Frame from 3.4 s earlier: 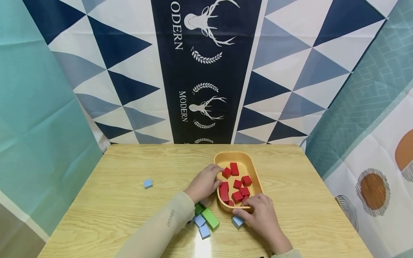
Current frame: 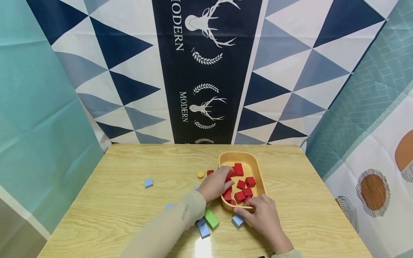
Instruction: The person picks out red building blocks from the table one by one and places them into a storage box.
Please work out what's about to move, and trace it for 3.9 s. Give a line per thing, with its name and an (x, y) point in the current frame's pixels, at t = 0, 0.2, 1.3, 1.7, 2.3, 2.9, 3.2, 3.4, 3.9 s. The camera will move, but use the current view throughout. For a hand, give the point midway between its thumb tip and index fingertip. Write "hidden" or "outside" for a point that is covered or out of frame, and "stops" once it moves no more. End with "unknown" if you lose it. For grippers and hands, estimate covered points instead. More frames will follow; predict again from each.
red cube block: (210, 172) (210, 172) (210, 172) (210, 172) (210, 172) (208, 174) (208, 175) (202, 174) hidden
yellow round block: (201, 174) (201, 174) (207, 170) (210, 169) (210, 170) hidden hidden hidden hidden
left hand: (240, 176) (235, 171) (206, 173) (220, 168) (220, 170) (221, 177) (217, 179) (214, 179) unknown

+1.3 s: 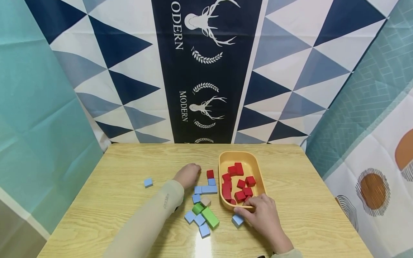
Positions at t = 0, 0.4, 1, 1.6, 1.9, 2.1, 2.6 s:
red cube block: (210, 174) (210, 174) (210, 174) (208, 174) (207, 174) (202, 174) hidden
left hand: (206, 173) (220, 167) (220, 169) (221, 177) (217, 179) (214, 179) unknown

